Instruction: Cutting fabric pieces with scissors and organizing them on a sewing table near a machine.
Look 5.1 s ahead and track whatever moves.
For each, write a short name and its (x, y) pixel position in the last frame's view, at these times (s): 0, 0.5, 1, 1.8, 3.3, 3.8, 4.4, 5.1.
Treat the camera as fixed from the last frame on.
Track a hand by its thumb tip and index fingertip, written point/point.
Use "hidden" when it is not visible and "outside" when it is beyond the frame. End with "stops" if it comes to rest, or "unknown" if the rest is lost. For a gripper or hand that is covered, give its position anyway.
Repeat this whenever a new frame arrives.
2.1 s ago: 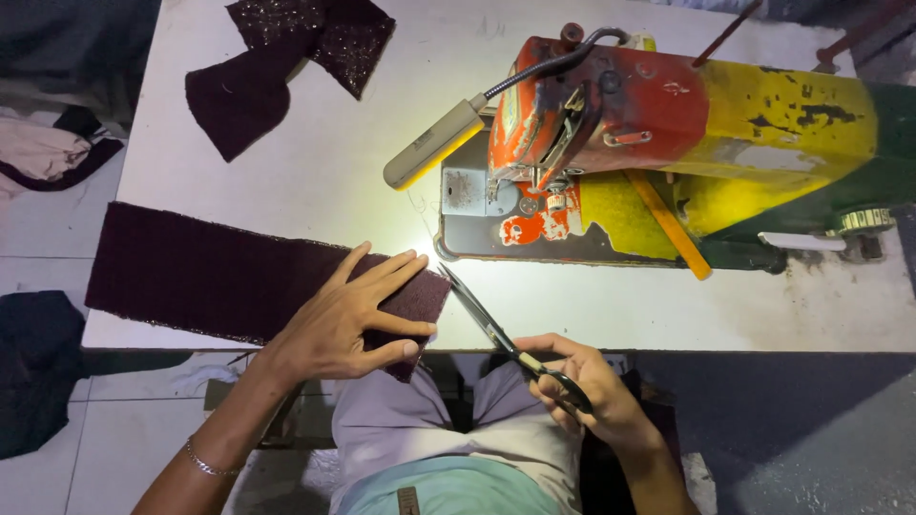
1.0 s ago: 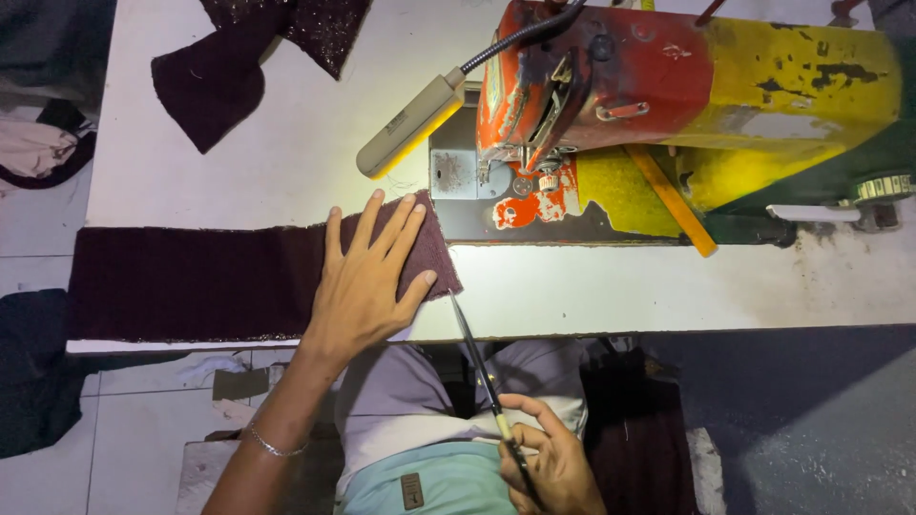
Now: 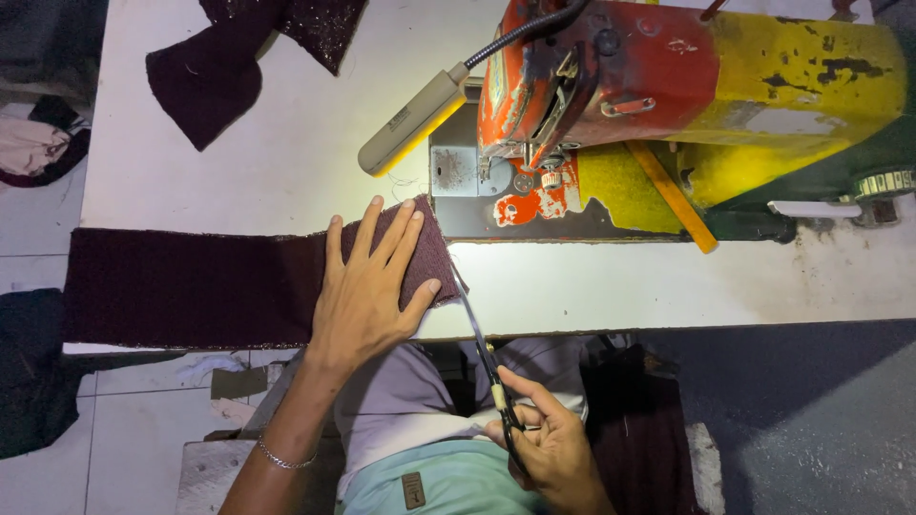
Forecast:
black-handled tailor scissors: (491, 372) (483, 359) (487, 361) (485, 345) (654, 235) (679, 262) stops
long maroon gold-plaid fabric strip: (258, 289) (258, 296) (262, 295) (271, 296) (260, 301) (268, 315) (268, 331) (303, 312)
left hand: (436, 280)/(419, 214) (440, 296)/(415, 220) (443, 299)/(416, 223) (448, 314)/(420, 237) (450, 271)/(453, 226) (413, 251)/(412, 249) (427, 258)/(419, 251) (317, 256)/(309, 253)
right hand: (487, 428)/(499, 368) (475, 413)/(488, 356) (478, 410)/(488, 357) (468, 392)/(480, 343) (648, 281)/(657, 253) (495, 255)/(486, 237) (442, 274)/(436, 253) (452, 270)/(459, 235)

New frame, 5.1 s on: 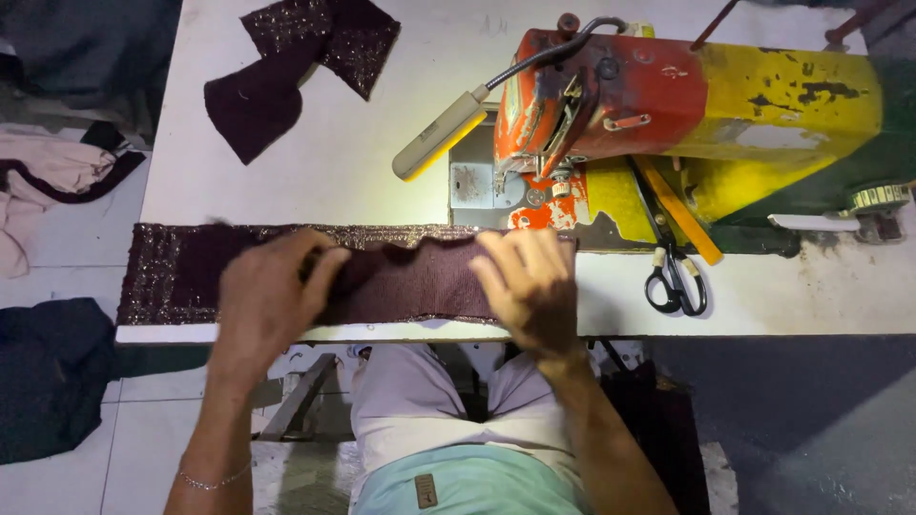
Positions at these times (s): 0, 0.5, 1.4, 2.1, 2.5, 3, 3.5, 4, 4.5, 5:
long maroon gold-plaid fabric strip: (351, 279) (385, 267) (384, 253) (371, 268) (363, 268) (358, 291) stops
long maroon fabric piece: (263, 96) (263, 96) (263, 96) (263, 96) (263, 96) (279, 54) (443, 222) (455, 255) (446, 242) (395, 237)
maroon glittery fabric scrap: (348, 39) (348, 39) (348, 39) (348, 39) (348, 39) (346, 40) (376, 122) (440, 201) (525, 254) (623, 221)
left hand: (350, 253)/(342, 251) (405, 276)/(388, 241) (294, 269)/(289, 211) (270, 288)/(253, 223) (300, 274)/(285, 213) (285, 127)/(287, 114) (518, 306)/(533, 297) (368, 281)/(379, 276) (333, 252)/(338, 242) (267, 260)/(268, 250)
right hand: (470, 270)/(478, 237) (608, 279)/(624, 240) (640, 250)/(645, 242) (548, 280)/(550, 233) (542, 296)/(556, 253) (544, 291)/(558, 257) (561, 275)/(552, 239) (530, 246)/(536, 250) (691, 242)/(687, 243) (678, 207)/(675, 207)

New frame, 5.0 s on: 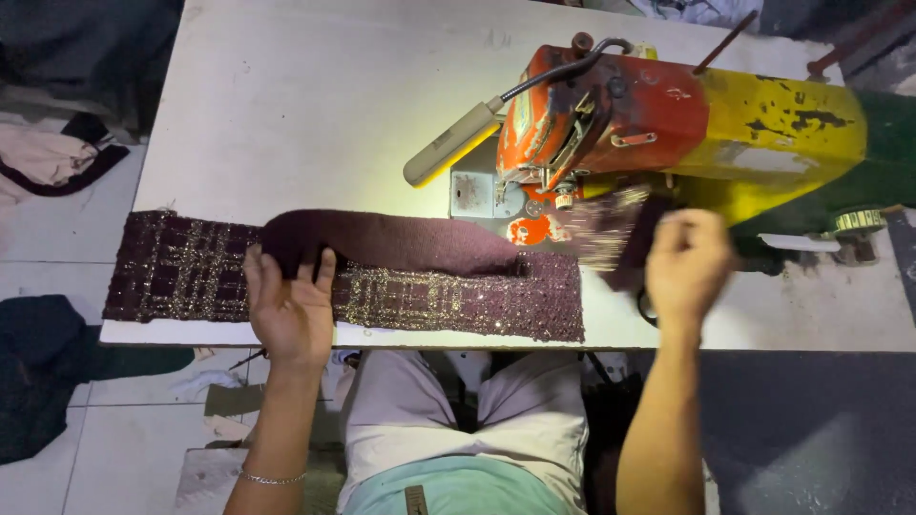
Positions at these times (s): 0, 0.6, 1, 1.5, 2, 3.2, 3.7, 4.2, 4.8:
long maroon fabric piece: (394, 240) (410, 235) (464, 262) (455, 263) (439, 269) (435, 281) (425, 287) (428, 284) (387, 262)
maroon glittery fabric scrap: (618, 232) (675, 249) (675, 249) (675, 249) (675, 249) (675, 249) (675, 249) (662, 249) (651, 246)
left hand: (263, 259)/(264, 248) (289, 227)/(316, 234) (374, 242)/(350, 255) (352, 241)/(337, 213) (338, 256)/(318, 214) (306, 281)/(294, 274) (297, 284)/(289, 271) (391, 295)/(376, 234) (488, 318)/(489, 299)
right hand: (671, 220)/(668, 220) (488, 247)/(499, 223) (594, 266)/(610, 245) (571, 298)/(601, 257) (576, 276)/(587, 245) (569, 321)/(580, 292) (568, 321)/(580, 291) (600, 293)/(608, 273) (553, 303)/(561, 287)

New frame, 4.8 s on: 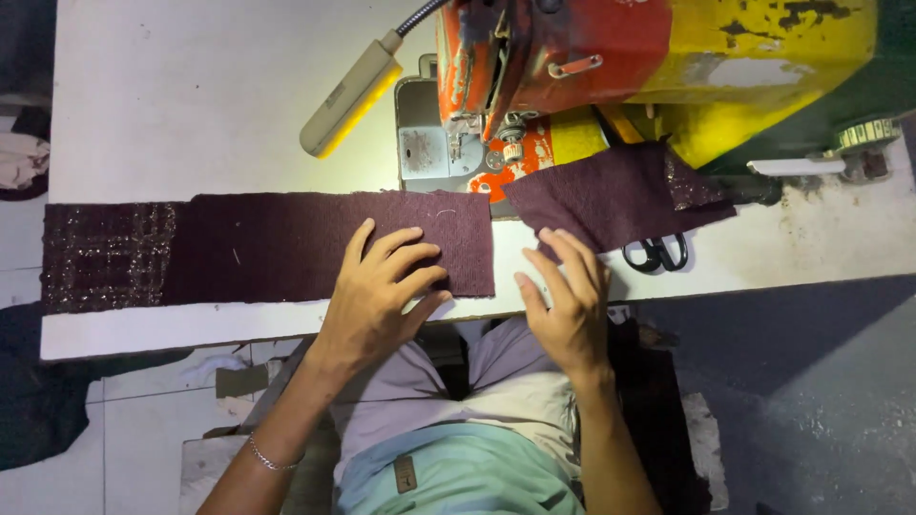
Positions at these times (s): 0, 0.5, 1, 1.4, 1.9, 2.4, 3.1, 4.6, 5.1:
long maroon gold-plaid fabric strip: (157, 257) (157, 257) (157, 257) (157, 257) (139, 265) (120, 258) (119, 236) (113, 229) (114, 216)
long maroon fabric piece: (329, 248) (330, 249) (323, 252) (321, 251) (320, 251) (310, 241) (296, 209) (297, 197) (290, 181)
left hand: (449, 294)/(447, 274) (472, 294)/(469, 282) (444, 265)/(446, 264) (434, 254)/(438, 254) (461, 277)/(463, 236) (448, 272)/(454, 214) (440, 234)/(447, 180) (437, 220)/(444, 168) (437, 203)/(443, 151)
right hand: (518, 271)/(525, 252) (537, 242)/(545, 225) (537, 243)/(545, 226) (538, 242)/(546, 227) (538, 242)/(545, 226) (536, 243)/(544, 227) (536, 241)/(544, 228) (715, 173)/(768, 159) (712, 172)/(767, 157)

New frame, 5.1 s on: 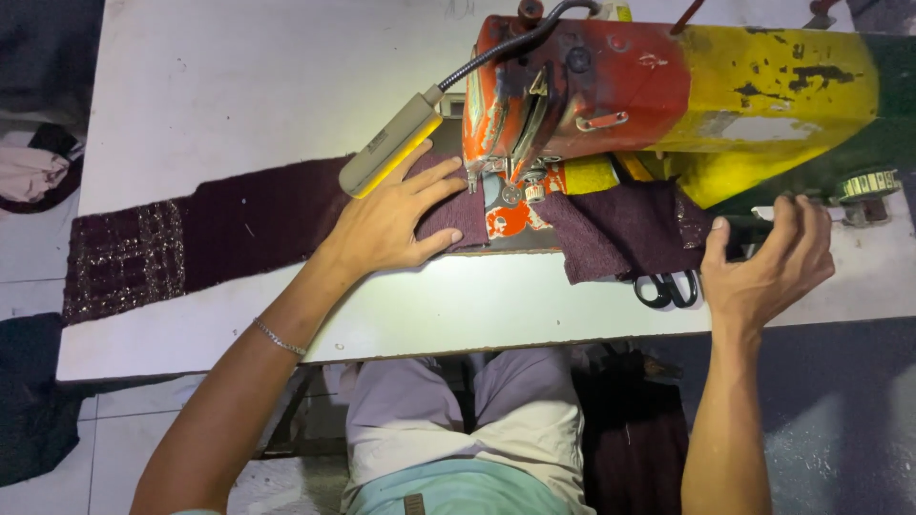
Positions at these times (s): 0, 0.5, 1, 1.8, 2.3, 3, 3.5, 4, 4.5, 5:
black-handled tailor scissors: (666, 289) (666, 289) (666, 289) (666, 289) (666, 289) (666, 289) (654, 289) (682, 399) (418, 281) (596, 352)
long maroon gold-plaid fabric strip: (172, 248) (179, 221) (178, 199) (171, 177) (171, 171) (109, 175) (93, 188) (111, 230) (109, 232) (102, 241)
long maroon fabric piece: (318, 209) (315, 173) (315, 155) (309, 145) (307, 141) (254, 148) (238, 176) (251, 222) (243, 226) (274, 249)
left hand: (457, 234)/(465, 184) (460, 210)/(467, 155) (458, 188)/(472, 138) (455, 184)/(471, 129) (455, 174)/(470, 127) (394, 139)/(392, 80) (374, 179)/(361, 106) (373, 183)/(333, 129) (361, 183)/(333, 132) (408, 299)/(434, 253)
right hand: (724, 214)/(777, 203) (727, 214)/(775, 203) (726, 213)/(775, 200) (875, 191)/(898, 178) unknown

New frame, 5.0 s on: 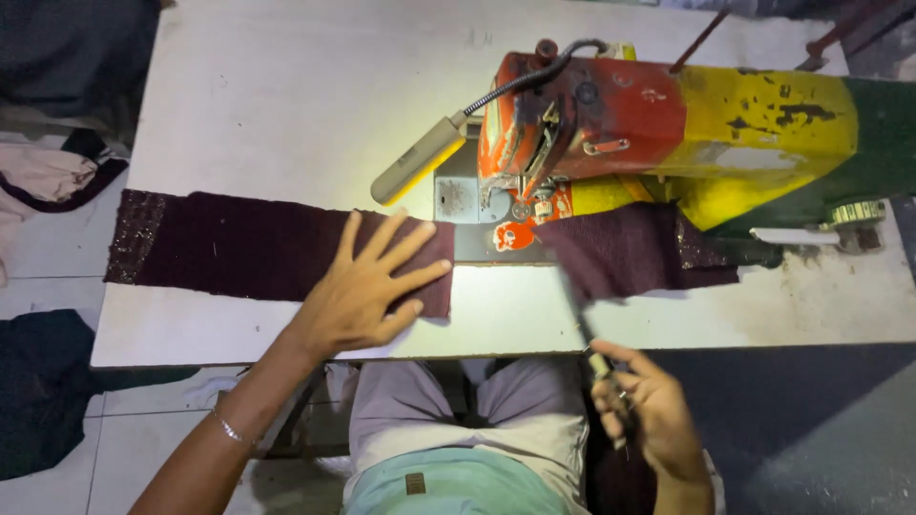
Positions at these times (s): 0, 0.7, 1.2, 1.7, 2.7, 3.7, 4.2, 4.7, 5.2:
black-handled tailor scissors: (598, 365) (515, 428) (489, 387) (495, 384) (487, 395) (485, 387) (478, 368) (531, 380) (602, 268)
long maroon gold-plaid fabric strip: (150, 239) (163, 280) (169, 287) (168, 286) (177, 301) (183, 300) (181, 302) (145, 297) (172, 305)
long maroon fabric piece: (301, 253) (310, 292) (319, 296) (318, 297) (316, 320) (323, 324) (324, 326) (290, 294) (337, 308)
maroon glittery fabric scrap: (630, 250) (658, 243) stops
thin maroon fabric trimming: hidden hidden hidden hidden (476, 307) (476, 307) (482, 308) (522, 301) (521, 313)
left hand: (421, 306)/(448, 264) (441, 285)/(432, 230) (442, 286)/(439, 235) (444, 289)/(439, 236) (462, 333)/(447, 264) (466, 340)/(446, 263) (467, 345)/(439, 264) (438, 305)/(420, 221) (459, 384)/(464, 339)
right hand: (608, 391)/(593, 347) (528, 482)/(517, 422) (477, 437)/(494, 385) (486, 429)/(499, 376) (476, 445)/(487, 395) (472, 432)/(487, 383) (460, 402)/(477, 357) (512, 418)/(543, 370) (601, 314)/(600, 277)

